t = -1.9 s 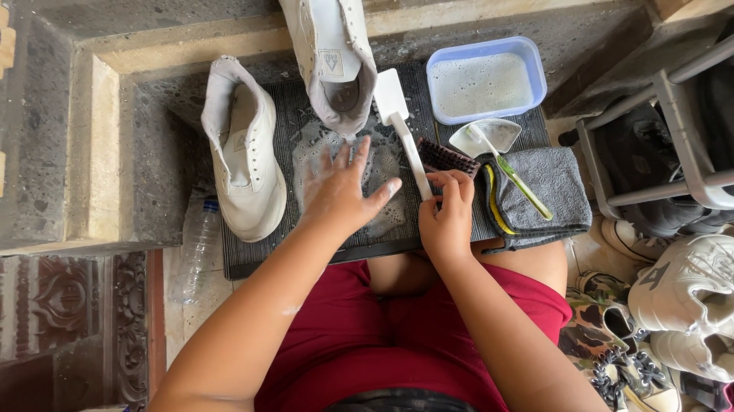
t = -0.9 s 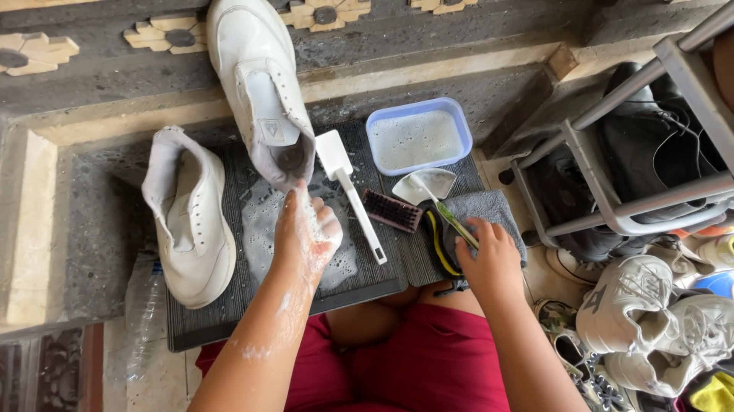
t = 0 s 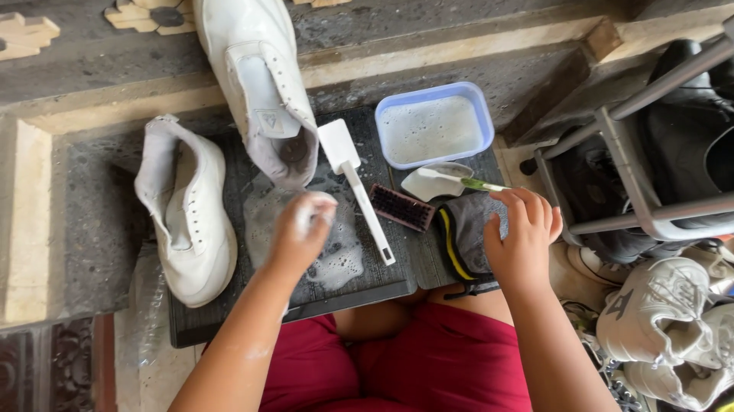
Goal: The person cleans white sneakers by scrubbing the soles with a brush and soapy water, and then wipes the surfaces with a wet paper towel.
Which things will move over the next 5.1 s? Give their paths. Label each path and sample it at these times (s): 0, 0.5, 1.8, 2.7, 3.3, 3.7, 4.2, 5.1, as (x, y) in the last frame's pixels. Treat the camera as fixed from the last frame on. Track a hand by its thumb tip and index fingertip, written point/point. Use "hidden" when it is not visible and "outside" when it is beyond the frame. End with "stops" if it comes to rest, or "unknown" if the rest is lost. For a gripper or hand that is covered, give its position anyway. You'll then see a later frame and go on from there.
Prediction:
left hand: (334, 209)/(335, 202) (358, 236)/(349, 194) (333, 217)/(315, 213) (315, 243)/(311, 230) outside outside outside outside
right hand: (497, 217)/(493, 198) (472, 238)/(467, 222) (353, 284)/(341, 245) (322, 230)/(310, 210) (104, 358)/(55, 372) outside outside outside

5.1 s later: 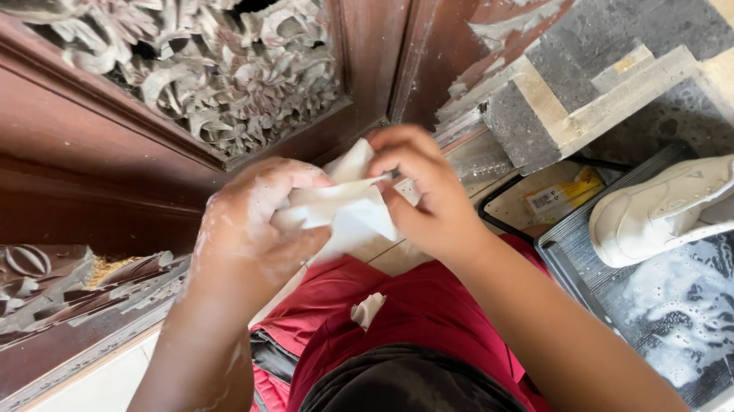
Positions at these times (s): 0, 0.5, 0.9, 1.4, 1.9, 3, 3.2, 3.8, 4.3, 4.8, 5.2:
white paper towel: (344, 208) (335, 209) (547, 217) (665, 339) outside (577, 337) (618, 336) (637, 339) (696, 340) (697, 329) (709, 316)
left hand: (327, 226)/(327, 189) (322, 230)/(313, 196) (539, 220)/(558, 168) (669, 326)/(672, 301) outside outside outside outside (648, 357)/(675, 318) (634, 340)/(681, 317) (643, 333)/(683, 303)
right hand: (387, 182)/(369, 180) (384, 216)/(369, 170) (535, 238)/(529, 227) (665, 341)/(652, 331) outside/(717, 370) (636, 335)/(623, 322) (675, 338)/(653, 320) (694, 344)/(666, 324) (700, 375)/outside (656, 321)/(687, 334) (668, 297)/(703, 315)

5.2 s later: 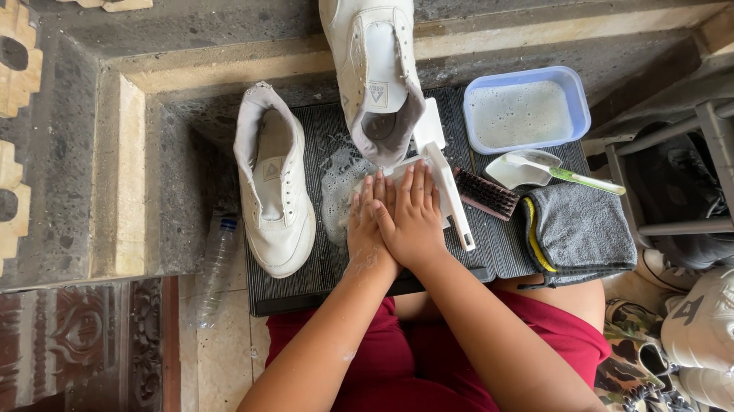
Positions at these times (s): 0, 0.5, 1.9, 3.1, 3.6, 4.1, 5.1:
white paper towel: (407, 172) (416, 171) (343, 192) (338, 207) (333, 208) (320, 200) (319, 227)
white sneaker: (274, 181) (274, 181) (274, 181) (274, 181) (258, 169) stops
left hand: (403, 228)/(391, 182) (401, 215)/(378, 174) (319, 255)/(297, 216) (308, 262)/(316, 244) (289, 241)/(296, 227) (312, 236)/(307, 207) (258, 241)/(281, 210)
right hand: (370, 203)/(409, 171) (363, 202)/(383, 173) (351, 197)/(341, 158) (359, 205)/(324, 192) (330, 249)/(341, 177) (322, 236)/(327, 217) (324, 238)/(305, 234)

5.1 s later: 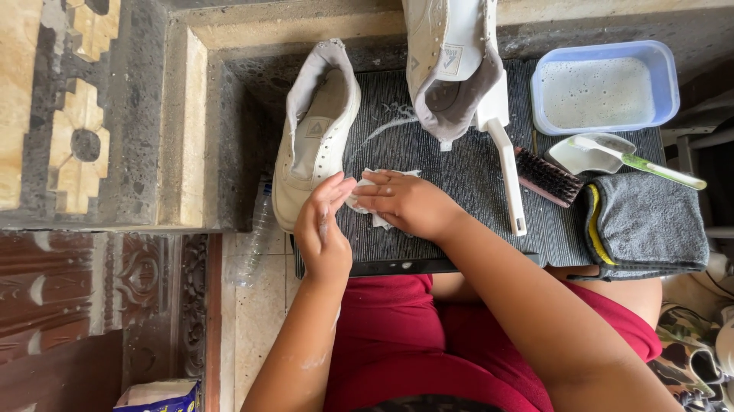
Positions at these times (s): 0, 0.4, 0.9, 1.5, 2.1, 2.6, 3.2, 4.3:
white paper towel: (369, 197) (376, 225) (373, 208) (384, 202) (393, 219) (360, 213) (341, 190) (418, 144)
left hand: (319, 203)/(341, 174) (308, 212)/(334, 183) (357, 203)/(344, 190) (386, 214)/(375, 193) (394, 224)/(386, 215) (361, 225)/(354, 205) (315, 206)/(294, 187) (404, 154)/(398, 122)
right hand: (373, 208)/(355, 203) (379, 212)/(361, 207) (373, 179)/(366, 180) (423, 141)/(374, 148) (402, 230)/(389, 207) (377, 235)/(366, 216) (349, 196)/(344, 184) (427, 148)/(428, 131)

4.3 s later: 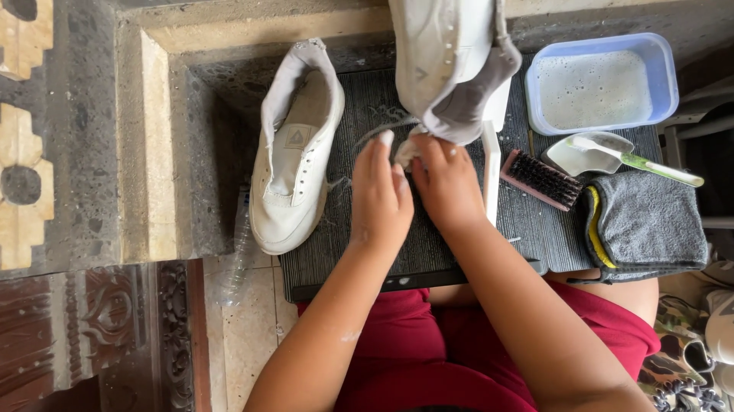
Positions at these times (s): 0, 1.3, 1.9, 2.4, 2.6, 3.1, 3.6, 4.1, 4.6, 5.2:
white paper towel: (408, 151) (441, 127) (396, 130) (361, 133) (333, 184) (332, 235) (449, 201) (446, 193) (473, 198) (469, 196)
white sneaker: (454, 59) (409, 54) (403, 67) (436, 65) (455, 49) (431, 32) (424, 38) (423, 58) stops
left hand: (395, 167)/(387, 132) (395, 144)/(360, 115) (379, 162)/(368, 127) (425, 153)/(393, 121) (447, 142)/(398, 119) (434, 123)/(384, 101) (402, 132)/(372, 118) (461, 184)/(459, 173) (488, 200)/(485, 190) (481, 175)/(492, 169)
right hand: (417, 154)/(418, 136) (459, 138)/(462, 116) (418, 131)/(410, 90) (374, 157)/(359, 119) (344, 202)/(325, 170) (356, 260)/(326, 234) (464, 210)/(453, 180) (455, 194)/(450, 182) (454, 219)/(452, 213) (444, 241)/(455, 243)

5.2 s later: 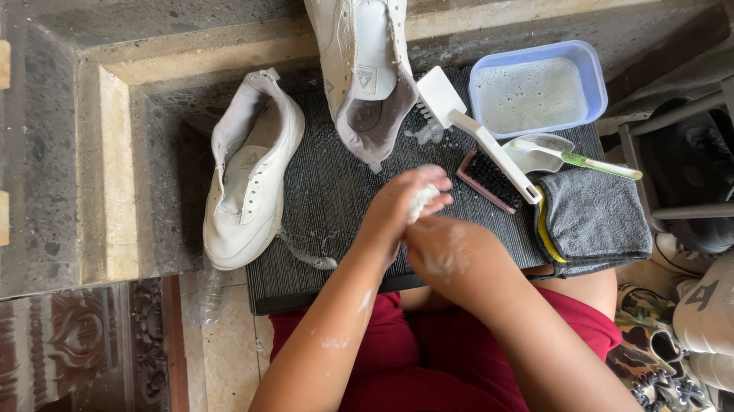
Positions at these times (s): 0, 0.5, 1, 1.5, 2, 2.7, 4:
white paper towel: (422, 201) (428, 134) (426, 111) (425, 137) (361, 207) (284, 237) (441, 235)
left hand: (429, 181)/(443, 175) (378, 169)/(416, 157) (384, 172)/(403, 157) (355, 183)/(375, 175) (317, 213)/(324, 199) (275, 257)/(271, 222) (440, 248)/(433, 221)
right hand: (408, 247)/(419, 248) (438, 151)/(440, 133) (436, 139)/(430, 111) (436, 149)/(430, 133) (373, 215)/(368, 206) (287, 234)/(279, 240) (464, 234)/(451, 236)

